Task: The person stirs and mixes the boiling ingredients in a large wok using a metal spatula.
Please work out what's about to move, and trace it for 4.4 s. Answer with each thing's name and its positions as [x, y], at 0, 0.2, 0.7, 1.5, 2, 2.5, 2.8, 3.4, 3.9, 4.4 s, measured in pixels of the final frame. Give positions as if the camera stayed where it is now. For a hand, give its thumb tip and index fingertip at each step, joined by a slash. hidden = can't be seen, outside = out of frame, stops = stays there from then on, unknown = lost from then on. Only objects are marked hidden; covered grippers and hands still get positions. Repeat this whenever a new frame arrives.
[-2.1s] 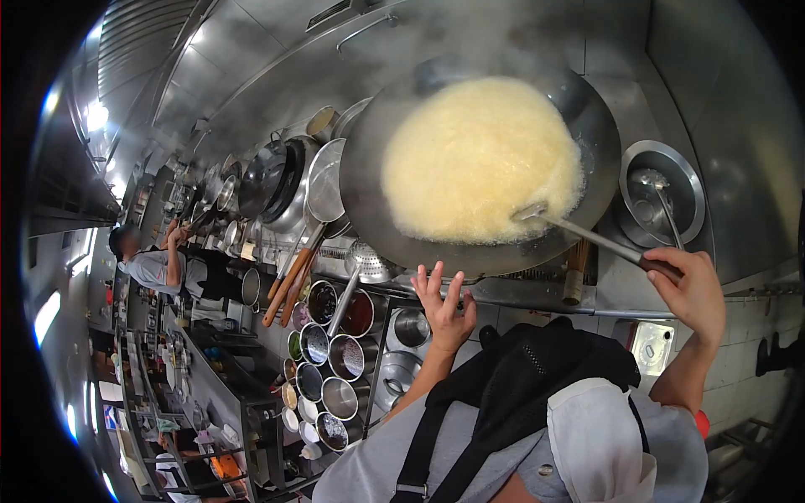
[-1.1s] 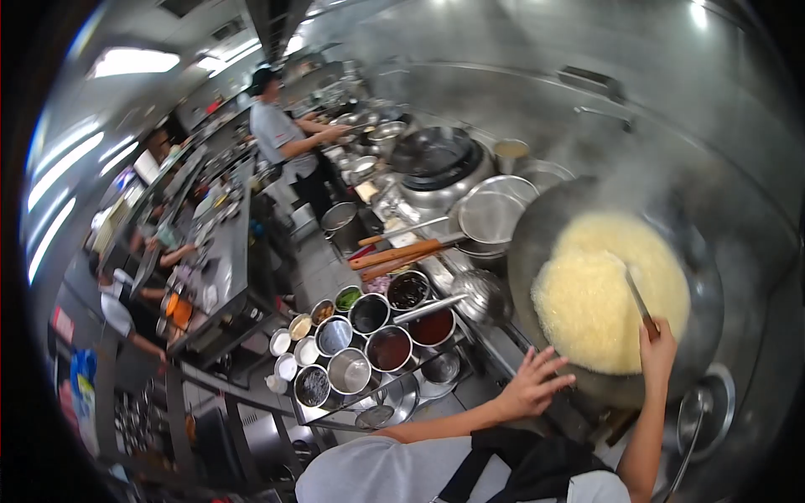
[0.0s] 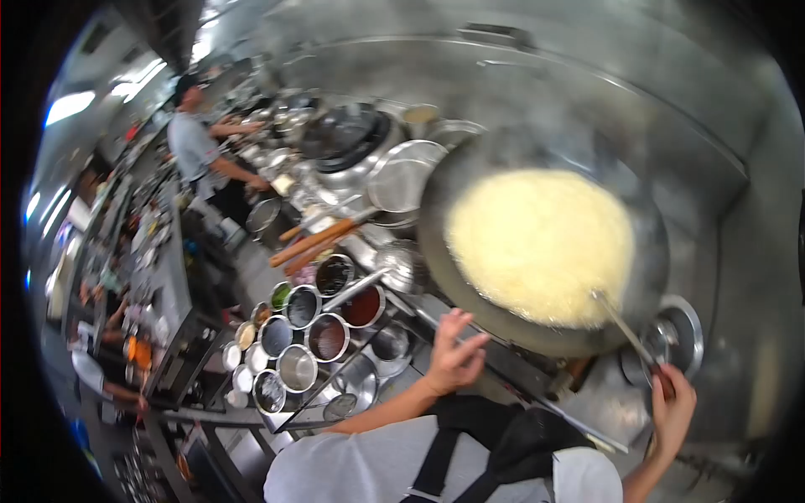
metal spatula with wooden handle: [628, 333] [631, 302] [604, 232] [649, 328] [602, 349] [563, 253] [587, 250] [585, 337] [648, 359] [661, 317]
left hand: [478, 350]/[485, 334] [468, 369]/[468, 359] [483, 397]/[482, 401] [466, 333]/[468, 322] [487, 348]/[497, 339] [492, 354]/[508, 335] [491, 353]/[509, 335] [489, 349]/[504, 334] [481, 393]/[507, 373] [475, 410]/[495, 391]
right hand: [657, 378]/[664, 365] [652, 337]/[658, 324] [624, 260]/[630, 247] [668, 368]/[677, 356] [635, 385]/[638, 371] [574, 278]/[581, 269] [595, 280]/[602, 272] [602, 378]/[609, 364] [668, 401]/[675, 384] [674, 354]/[682, 337]

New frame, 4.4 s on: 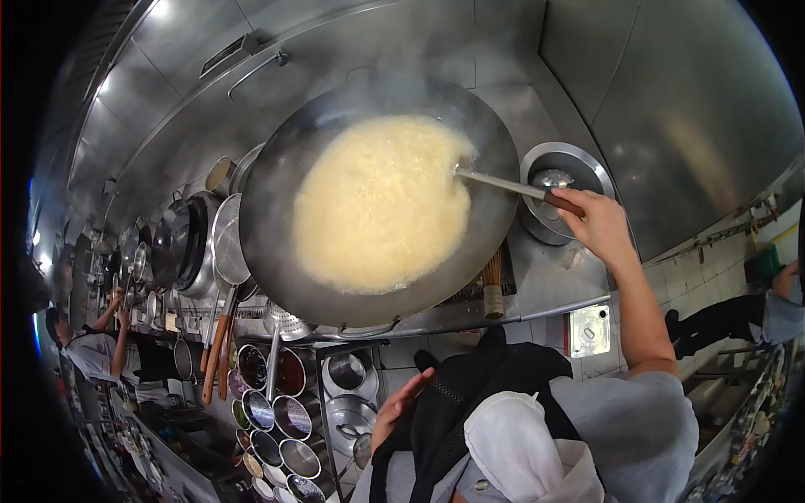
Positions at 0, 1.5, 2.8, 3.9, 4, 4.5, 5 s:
metal spatula with wooden handle: [517, 187] [506, 242] [420, 153] [526, 274] [484, 290] [338, 251] [378, 223]
left hand: [411, 402]/[419, 369] [407, 390]/[400, 380] [330, 375]/[332, 386] [391, 338]/[383, 347] [387, 344]/[380, 343] [379, 353]/[380, 339] [381, 353]/[387, 334]
right hand: [563, 210]/[558, 189] [564, 272]/[567, 249] [452, 164]/[448, 149] [581, 288]/[580, 263] [546, 303]/[546, 279] [362, 272]/[366, 253] [401, 243]/[411, 228]

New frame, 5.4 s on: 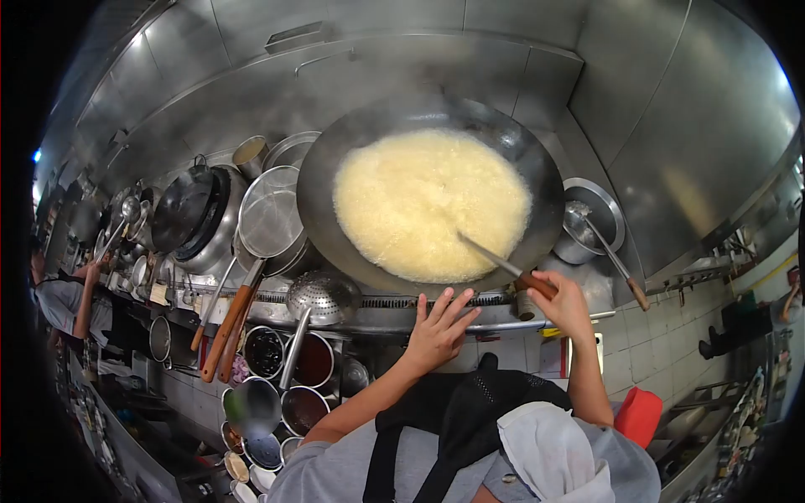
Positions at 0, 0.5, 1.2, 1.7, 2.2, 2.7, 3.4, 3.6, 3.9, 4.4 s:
metal spatula with wooden handle: [501, 262] [541, 277] [538, 176] [505, 154] [562, 198] [599, 234] [478, 212] [474, 188] [522, 192] [535, 241]
left hand: [459, 325]/[478, 306] [463, 322]/[479, 309] [472, 311]/[468, 284] [479, 307]/[472, 280] [477, 311]/[473, 281] [480, 312]/[485, 300] [471, 317]/[471, 293] [468, 319]/[472, 300] [474, 317]/[468, 287] [468, 311]/[463, 283]
right hand: [531, 289]/[537, 273] [586, 303]/[594, 293] [565, 195]/[565, 183] [528, 166]/[526, 155] [595, 210]/[592, 198] [638, 240]/[632, 227] [500, 227]/[498, 216] [490, 205]/[489, 197] [532, 215]/[532, 205] [561, 267]/[559, 254]

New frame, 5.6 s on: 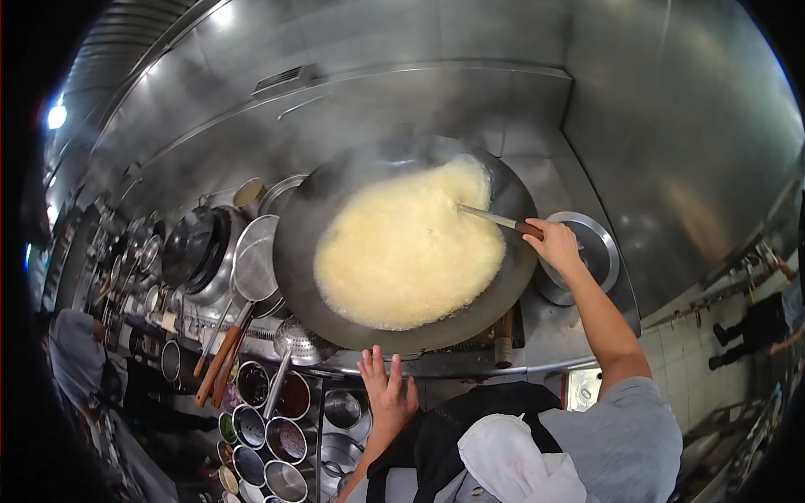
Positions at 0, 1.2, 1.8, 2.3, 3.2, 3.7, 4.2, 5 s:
metal spatula with wooden handle: [496, 219] [400, 248] [463, 306] [495, 314] [429, 228] [477, 287] [516, 321] [470, 225]
right hand: [525, 234]/[528, 218] [437, 264]/[440, 252] [517, 319]/[516, 304] [547, 321]/[549, 313] [450, 237]/[454, 228] [513, 300]/[513, 290] [579, 336]/[575, 322] [504, 236]/[502, 220]

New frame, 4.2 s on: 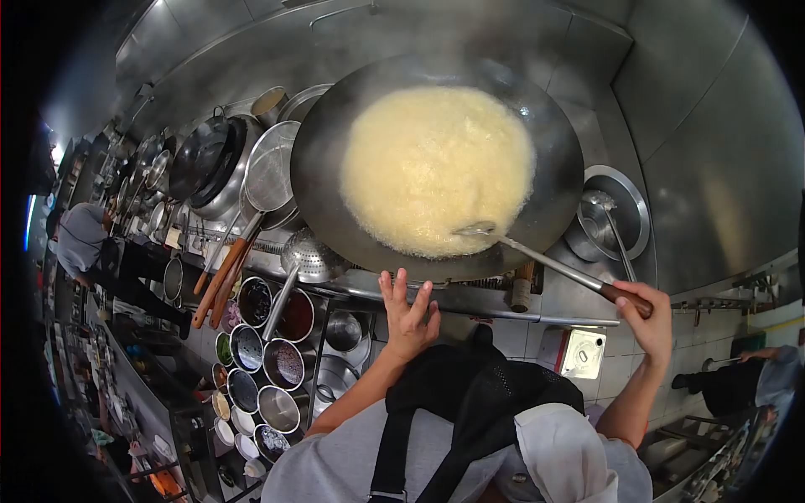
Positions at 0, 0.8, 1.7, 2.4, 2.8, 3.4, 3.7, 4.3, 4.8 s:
metal spatula with wooden handle: [557, 267] [518, 154] [521, 140] [591, 162] [545, 145] [490, 127] [463, 124] [625, 175] [559, 165]
right hand: [618, 299]/[616, 283] [553, 174]/[552, 156] [598, 178]/[592, 154] [653, 179]/[644, 162] [592, 156]/[585, 143] [532, 138]/[525, 126] [516, 137]/[508, 124] [687, 203]/[680, 179] [607, 190]/[604, 171]

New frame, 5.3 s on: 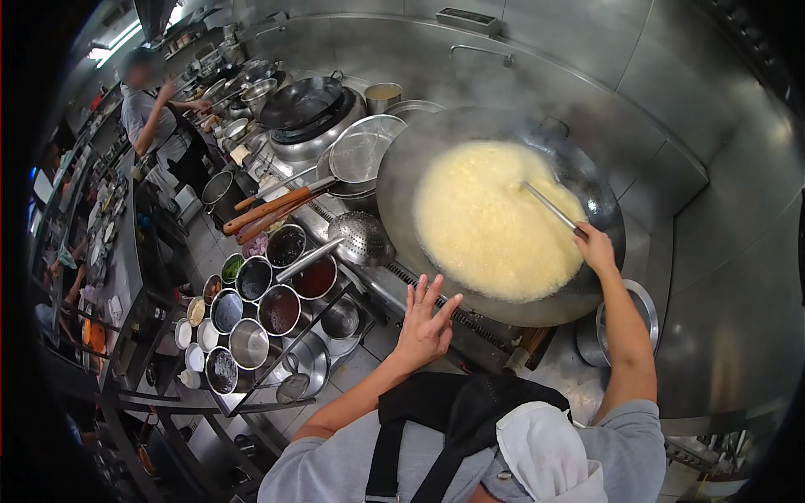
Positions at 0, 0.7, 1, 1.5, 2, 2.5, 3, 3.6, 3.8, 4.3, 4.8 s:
metal spatula with wooden handle: [553, 209] [523, 264] [569, 313] [541, 312] [510, 217] [538, 254] [495, 308] [560, 285] [559, 251] [569, 227] [617, 300]
left hand: [445, 320]/[461, 293] [449, 320]/[461, 293] [449, 321]/[462, 295] [445, 324]/[462, 297] [439, 326]/[459, 300] [438, 323]/[459, 301] [440, 323]/[459, 304] [439, 326]/[459, 304] [441, 327]/[463, 304] [455, 325]/[457, 289] [469, 309]/[454, 324]
right hand: [574, 236]/[577, 221] [558, 301]/[560, 284] [602, 351]/[606, 337] [568, 343]/[570, 330] [520, 237]/[527, 228] [552, 278]/[559, 272] [532, 365]/[538, 353] [576, 322]/[588, 312] [571, 279]/[581, 269] [587, 252]/[592, 246] [635, 341]/[644, 325]

